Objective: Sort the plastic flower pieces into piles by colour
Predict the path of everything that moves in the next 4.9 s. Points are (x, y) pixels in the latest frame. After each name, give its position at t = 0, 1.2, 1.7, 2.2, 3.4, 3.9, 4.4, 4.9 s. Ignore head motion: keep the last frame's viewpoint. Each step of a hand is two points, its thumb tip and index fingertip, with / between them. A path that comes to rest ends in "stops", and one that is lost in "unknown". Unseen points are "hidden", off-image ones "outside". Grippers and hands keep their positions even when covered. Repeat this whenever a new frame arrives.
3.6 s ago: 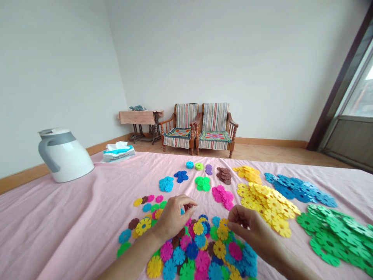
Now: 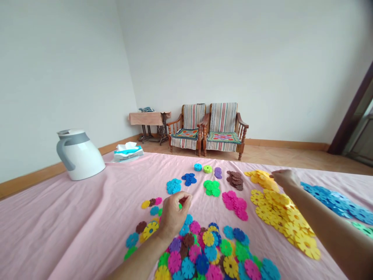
small yellow flower piece: (231, 267) hidden (269, 181) hidden hidden hidden hidden hidden
small yellow flower piece: (208, 238) (208, 238) (208, 238) (208, 238) (213, 255) (268, 181) hidden hidden
left hand: (191, 197)/(194, 202) (191, 198)/(193, 201) (191, 198)/(193, 202) (191, 198)/(193, 203) (193, 199)/(195, 203) (192, 200)/(195, 203) (193, 199)/(196, 204) (195, 205)/(201, 209)
right hand: (268, 166)/(270, 167) (228, 259)/(235, 273) (271, 179)/(270, 183) (264, 179)/(264, 180) (220, 260)/(215, 263) (269, 178)/(268, 180) (269, 175)/(268, 175) (242, 236)/(236, 230)

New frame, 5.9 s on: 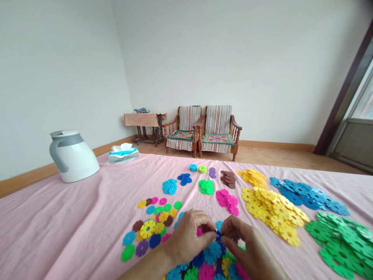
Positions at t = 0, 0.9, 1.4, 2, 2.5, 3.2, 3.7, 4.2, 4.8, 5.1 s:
dark blue flower piece: (219, 235) (187, 177) hidden hidden hidden hidden hidden hidden hidden hidden
dark blue flower piece: (207, 224) (207, 224) (208, 223) (207, 223) (187, 177) hidden hidden hidden hidden hidden
dark blue flower piece: (222, 246) (222, 246) (222, 246) (222, 246) (222, 246) (222, 246) (219, 247) (188, 177) hidden hidden
left hand: (218, 235)/(218, 237) (187, 179)/(188, 179) (209, 228)/(209, 222) (207, 225)/(207, 220) (186, 177)/(186, 176) (225, 270)/(227, 248) (216, 251)/(219, 245) (188, 181)/(188, 179) (184, 192)/(189, 192) (182, 198)/(184, 199)
right hand: (222, 236)/(223, 237) (235, 217)/(236, 227) (235, 218)/(236, 228) (234, 218)/(235, 229) (233, 219)/(235, 229) (234, 219)/(235, 230) (234, 219)/(235, 229) (234, 219)/(235, 230) (233, 220)/(235, 230) (223, 233)/(216, 229)

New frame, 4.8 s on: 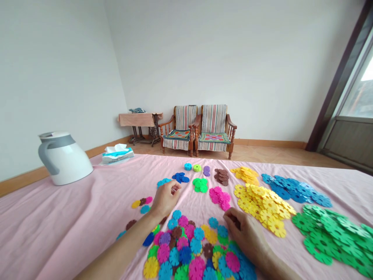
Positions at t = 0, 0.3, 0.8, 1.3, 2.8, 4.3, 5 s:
small yellow flower piece: (206, 231) (206, 231) (207, 232) (252, 173) hidden hidden hidden
small yellow flower piece: (212, 237) (212, 237) (212, 237) (212, 237) (239, 182) hidden hidden
left hand: (178, 191)/(182, 191) (176, 197)/(178, 198) (174, 196)/(176, 199) stops
right hand: (225, 216)/(227, 226) (214, 229)/(207, 226) (212, 229)/(209, 230) (251, 170)/(254, 173) (239, 184)/(240, 187) unknown

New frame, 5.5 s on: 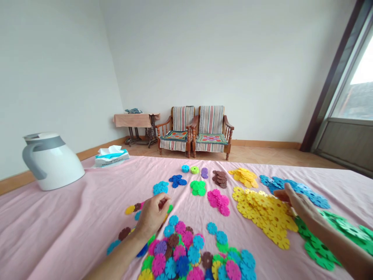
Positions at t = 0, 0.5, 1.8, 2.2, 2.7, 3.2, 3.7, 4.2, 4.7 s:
pile of large green flower pieces: (337, 239) (337, 239) (362, 247) (369, 252) (371, 250) (330, 235) stops
light blue flower piece: (221, 237) (221, 237) (221, 237) (221, 237) (221, 237) (221, 237) (221, 234) (223, 228) (216, 229)
left hand: (171, 200)/(172, 203) (171, 201)/(172, 203) (171, 201)/(171, 203) (171, 201)/(171, 204) (170, 201)/(171, 203) (169, 200)/(171, 203) (167, 199)/(169, 202) (170, 201)/(173, 203) (180, 211)/(185, 212)
right hand: (283, 184)/(274, 197) (268, 190)/(267, 204) (299, 205)/(292, 198) (318, 205)/(302, 199) (303, 212)/(304, 213) (233, 231)/(226, 229) (222, 233)/(222, 243) (224, 227)/(225, 237) (218, 228)/(215, 230)

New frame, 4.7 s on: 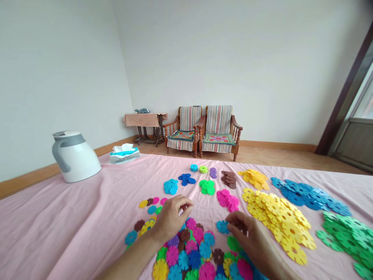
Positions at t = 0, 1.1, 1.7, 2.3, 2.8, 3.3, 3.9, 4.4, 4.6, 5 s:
light blue flower piece: (226, 226) (173, 189) hidden hidden hidden hidden hidden hidden hidden hidden
light blue flower piece: (220, 226) (220, 226) (220, 226) (223, 227) (167, 186) hidden hidden hidden hidden hidden
light blue flower piece: (184, 217) (184, 217) (184, 217) (184, 217) (184, 217) (184, 217) (179, 205) (167, 188) hidden hidden
left hand: (191, 207)/(195, 208) (176, 187)/(179, 186) (191, 208)/(195, 211) (226, 235)/(226, 229) (166, 184)/(167, 185) (177, 205)/(180, 205) (179, 203)/(178, 201) (165, 187)/(166, 184) (179, 217)/(181, 215) (178, 240)/(182, 226)
right hand: (229, 226)/(225, 227) (237, 218)/(234, 217) (244, 229)/(242, 231) stops

